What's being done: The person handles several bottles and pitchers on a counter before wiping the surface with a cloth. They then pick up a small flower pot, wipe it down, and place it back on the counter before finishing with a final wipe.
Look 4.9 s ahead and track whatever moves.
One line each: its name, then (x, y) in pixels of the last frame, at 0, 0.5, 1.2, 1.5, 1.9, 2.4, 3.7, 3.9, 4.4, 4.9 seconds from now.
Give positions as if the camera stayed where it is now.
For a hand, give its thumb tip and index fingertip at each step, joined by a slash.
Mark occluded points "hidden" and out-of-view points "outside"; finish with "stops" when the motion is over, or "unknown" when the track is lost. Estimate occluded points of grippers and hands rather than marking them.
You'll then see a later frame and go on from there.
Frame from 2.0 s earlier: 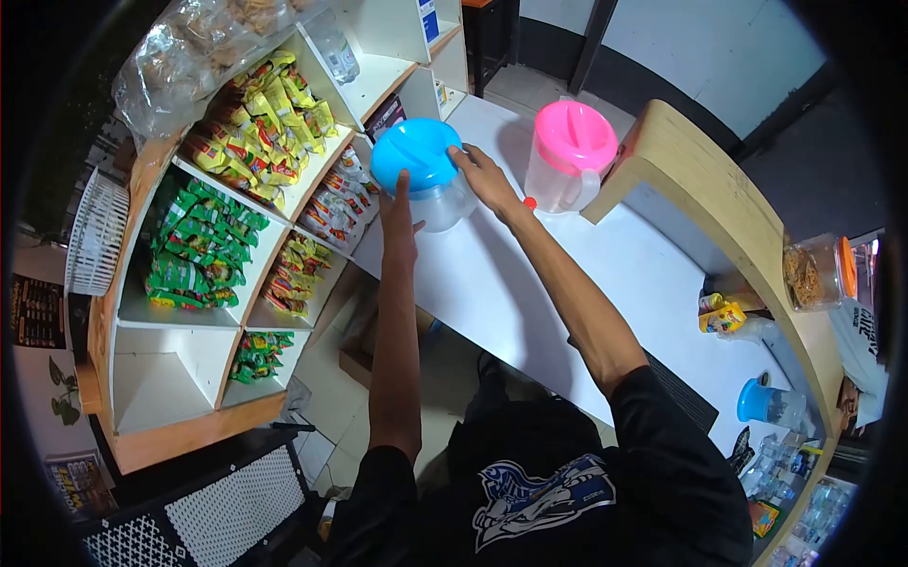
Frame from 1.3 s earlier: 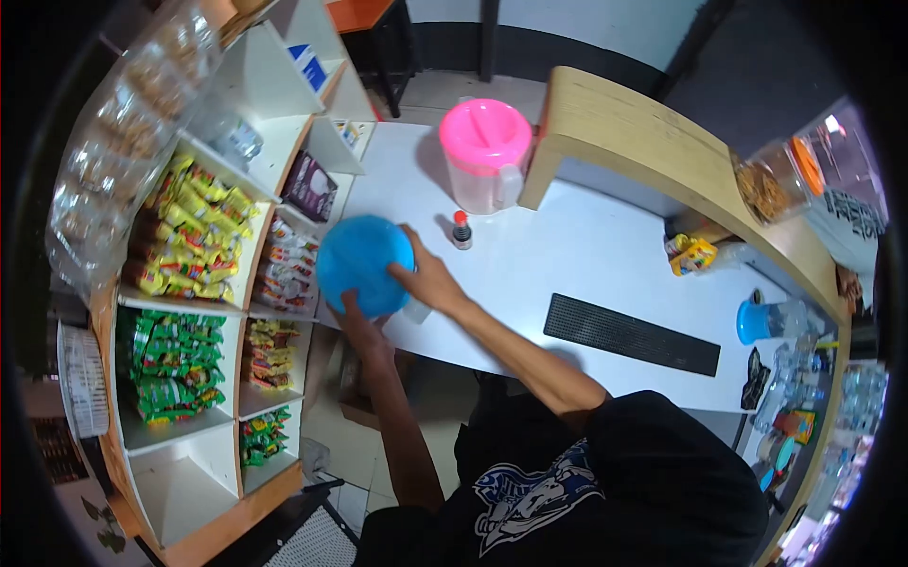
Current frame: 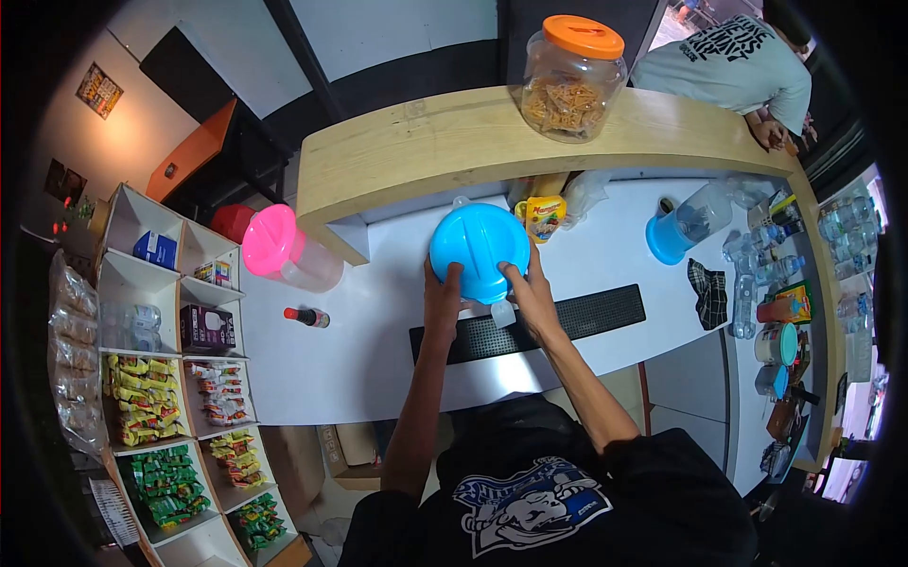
small dark bottle with red cap: (308, 318) (308, 318) (308, 318) (308, 318) (308, 318) (306, 320) (594, 273) (611, 243) (610, 216) (606, 197)
left hand: (459, 259)/(443, 250) (462, 240)/(445, 233) (452, 242)/(440, 239) (396, 322)/(400, 315) (307, 344)/(304, 337) (306, 327)/(297, 310) (594, 291)/(586, 274) (612, 259)/(606, 240) (613, 232)/(605, 224) (609, 237)/(605, 240)
right hand: (503, 264)/(525, 236) (503, 250)/(530, 232) (504, 244)/(526, 225) (528, 291)/(527, 287) (350, 340)/(351, 324) (309, 327)/(301, 311) (593, 281)/(596, 269) (607, 247)/(610, 236) (608, 222)/(610, 214) (603, 202)/(606, 193)

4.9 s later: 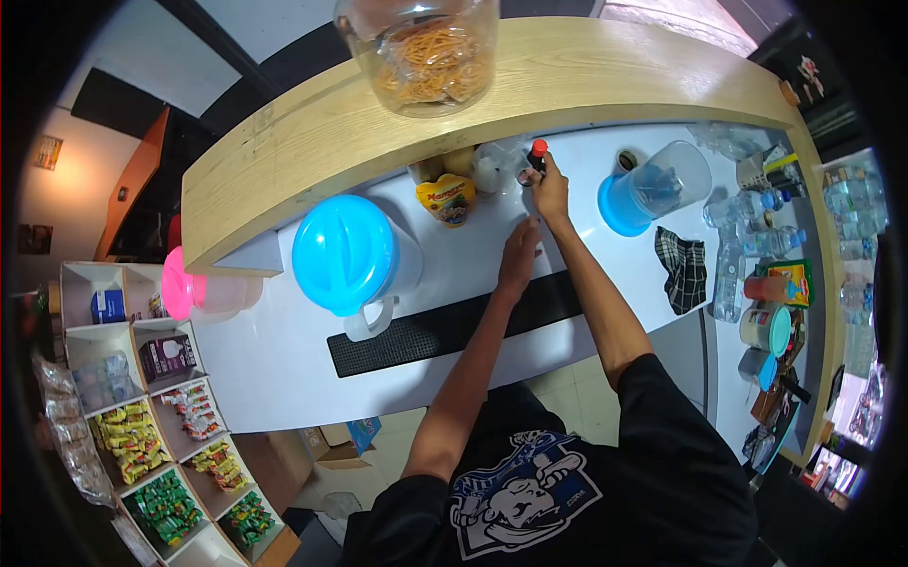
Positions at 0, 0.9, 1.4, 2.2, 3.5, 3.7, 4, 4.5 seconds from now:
clear pitcher with pink lid: (207, 288) (207, 288) (202, 283) (207, 289) (406, 431) (490, 400) (575, 301) (592, 213)
left hand: (532, 221)/(535, 218) (311, 393)/(319, 391) (177, 332)/(194, 321) (176, 320)/(187, 309) (385, 491)/(364, 447) (467, 460)/(446, 411) (564, 346)/(543, 295) (587, 222)/(557, 196)
right hand: (531, 169)/(535, 156) (415, 357)/(416, 353) (201, 314)/(219, 290) (185, 304)/(204, 266) (431, 486)/(460, 421) (530, 466)/(563, 395) (627, 352)/(642, 298) (640, 228)/(637, 200)

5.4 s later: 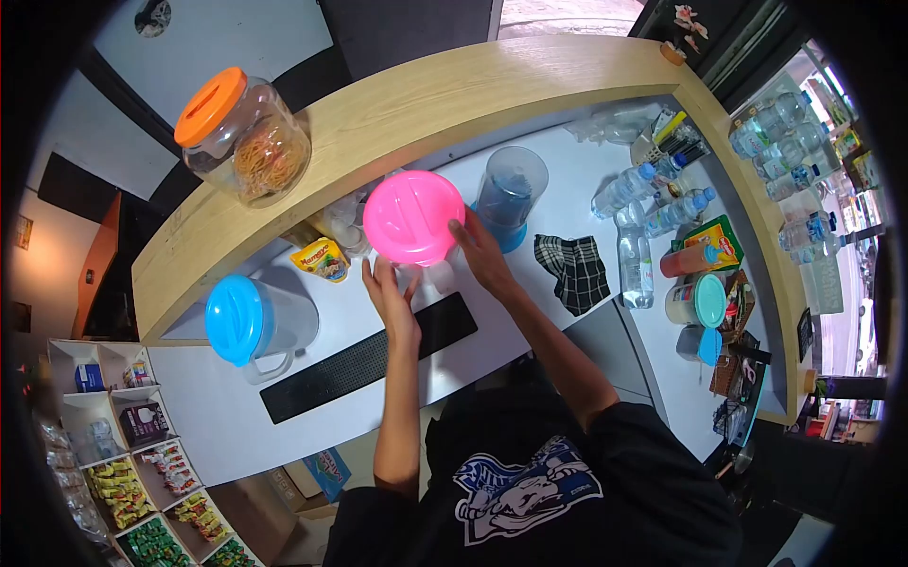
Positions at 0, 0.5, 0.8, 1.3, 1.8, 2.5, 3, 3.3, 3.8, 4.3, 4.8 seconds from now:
blue cutlery holder: (501, 227) (497, 227) (503, 225) (514, 259) (526, 286) (528, 280) (514, 282) (521, 279) (524, 289) stops
clear plastic cutlery holder cover: (511, 187) (510, 189) (510, 186) (521, 232) (531, 265) (545, 260) (555, 247) (568, 187) (516, 203) (510, 210) (510, 210)
left hand: (381, 259)/(374, 256) (492, 251)/(473, 243) (522, 214)/(472, 204) (540, 269)/(491, 251) (545, 310)/(494, 288) (538, 295)/(497, 281) (544, 298)/(494, 277) (548, 296)/(491, 276) (550, 305)/(492, 286) (525, 322)/(495, 310) (495, 357)/(505, 364)
right hand: (453, 223)/(455, 207) (513, 234)/(532, 196) (508, 230)/(521, 179) (526, 275)/(533, 221) (558, 312)/(555, 230) (544, 293)/(554, 223) (556, 282)/(567, 209) (579, 192)/(597, 160) (514, 223)/(536, 175) (548, 236)/(550, 218) (563, 243)/(566, 257)

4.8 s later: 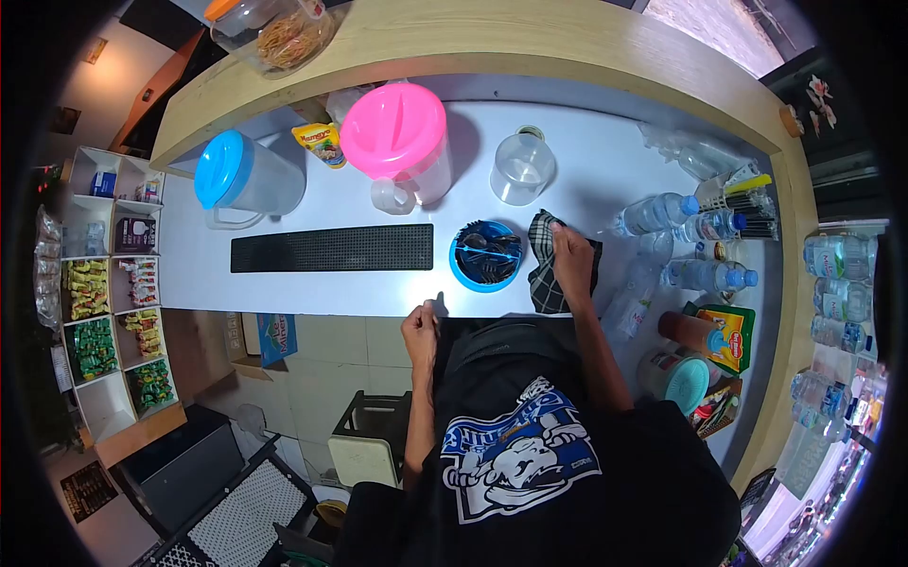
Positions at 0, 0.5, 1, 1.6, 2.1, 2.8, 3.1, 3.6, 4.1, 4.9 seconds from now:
metal spoon: hidden hidden hidden hidden hidden hidden (507, 244) (495, 252) (478, 251) hidden
left hand: (430, 305)/(438, 317) (482, 299)/(450, 233) (493, 290)/(464, 228) stops
right hand: (554, 229)/(552, 245) (525, 244)/(528, 235) (513, 247)/(518, 239) (518, 234)/(521, 229) (523, 234)/(533, 236) (524, 243)/(523, 232) (518, 246)/(516, 237) (538, 247)/(533, 239) (492, 245)/(486, 240) (482, 242)/(483, 235)

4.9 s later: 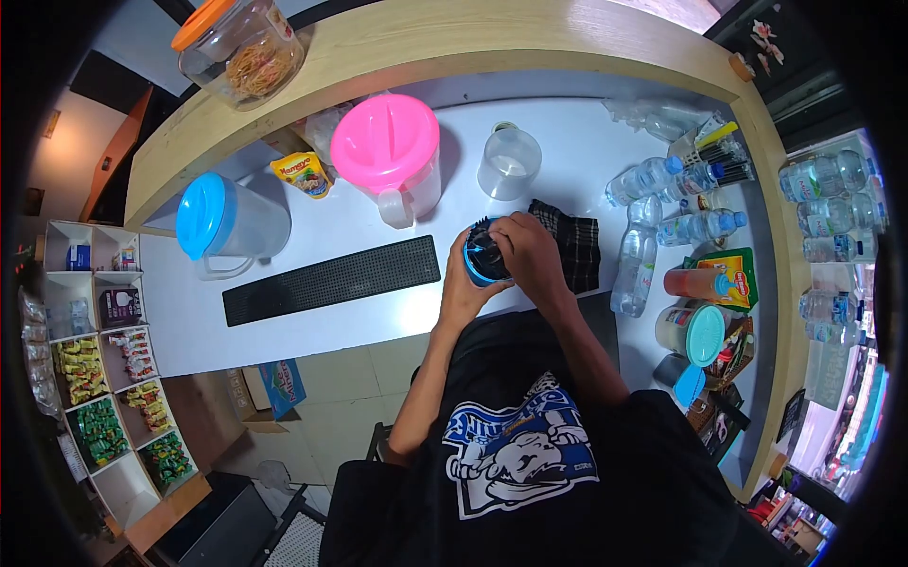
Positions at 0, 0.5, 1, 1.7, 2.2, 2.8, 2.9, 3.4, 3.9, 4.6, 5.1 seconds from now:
metal spoon: hidden (495, 228) (513, 246) hidden hidden hidden hidden hidden hidden hidden hidden
left hand: (510, 284)/(467, 230) (510, 284)/(467, 230) (511, 286)/(468, 230) (491, 266)/(466, 231) (505, 282)/(467, 230) (512, 287)/(471, 232) unknown
right hand: (496, 236)/(495, 229) (506, 218)/(507, 215) (562, 229)/(562, 219) (479, 273)/(481, 262) (483, 232)/(491, 229) (538, 211)/(536, 203) (539, 218)/(537, 209) (500, 247)/(492, 243) (525, 249)/(516, 246) (544, 233)/(542, 223) (520, 240)/(518, 223)

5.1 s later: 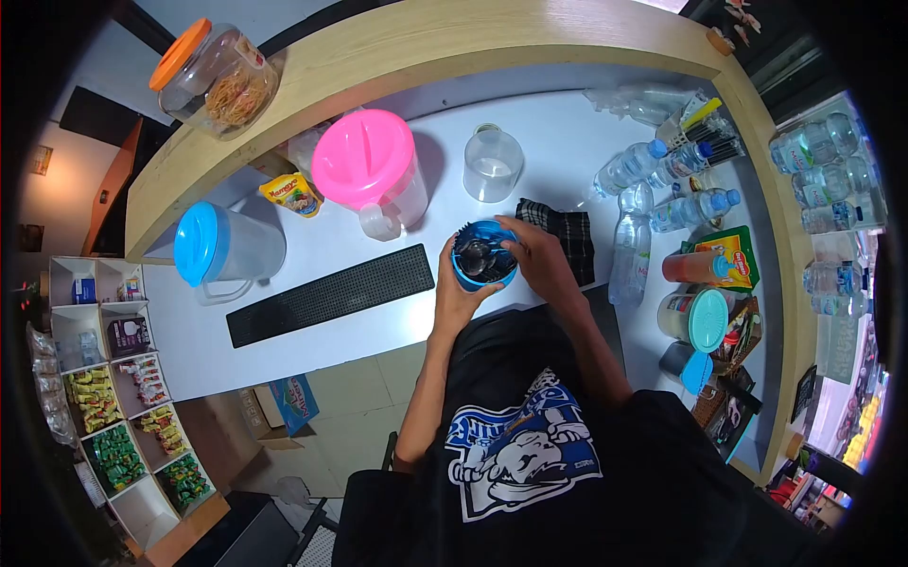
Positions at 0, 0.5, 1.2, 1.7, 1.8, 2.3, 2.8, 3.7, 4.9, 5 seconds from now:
metal fork: hidden hidden hidden hidden hidden hidden hidden (499, 246) (490, 222) (490, 222)
right hand: (504, 242)/(501, 225) (509, 268)/(507, 260) (542, 219)/(537, 207) (501, 253)/(494, 239) (498, 276)/(493, 264) (510, 276)/(501, 265) (549, 226)/(544, 218) (502, 282)/(501, 273) (521, 238)/(521, 229) (523, 244)/(524, 232)

